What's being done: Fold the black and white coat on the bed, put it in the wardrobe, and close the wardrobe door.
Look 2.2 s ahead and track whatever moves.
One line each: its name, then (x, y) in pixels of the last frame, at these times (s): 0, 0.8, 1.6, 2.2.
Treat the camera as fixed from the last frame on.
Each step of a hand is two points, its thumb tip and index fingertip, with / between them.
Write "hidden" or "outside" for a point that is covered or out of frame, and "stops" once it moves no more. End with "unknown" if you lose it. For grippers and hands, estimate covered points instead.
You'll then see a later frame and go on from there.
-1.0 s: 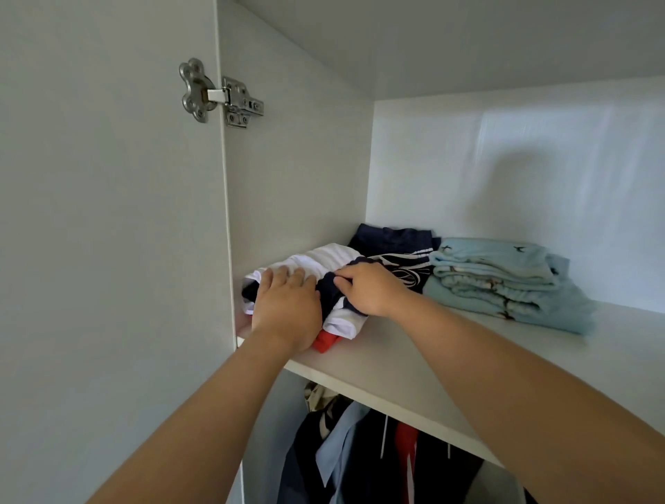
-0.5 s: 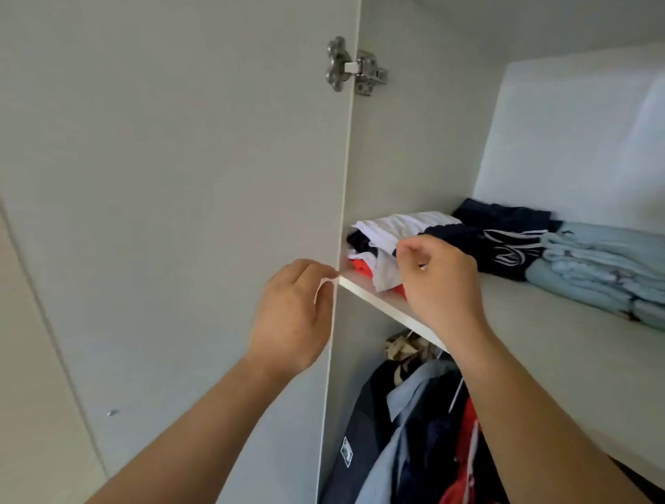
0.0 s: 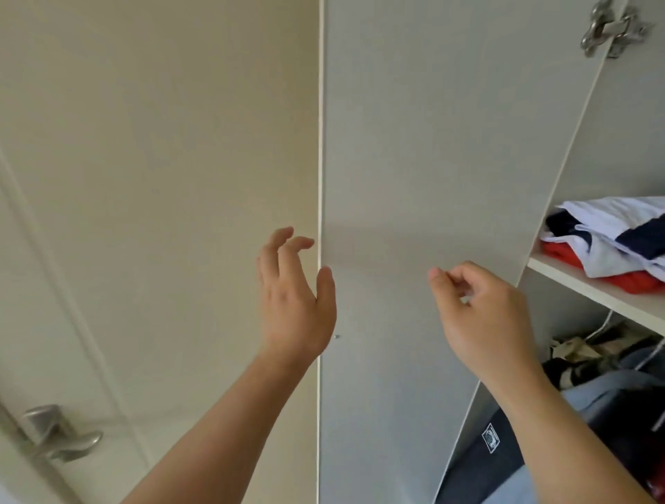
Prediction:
white wardrobe door with dark knob: (421, 260) (504, 324) (644, 337) outside
left hand: (321, 270)/(309, 246) (516, 436)/(502, 360) outside unknown
right hand: (437, 270)/(446, 300) outside/(653, 495) unknown

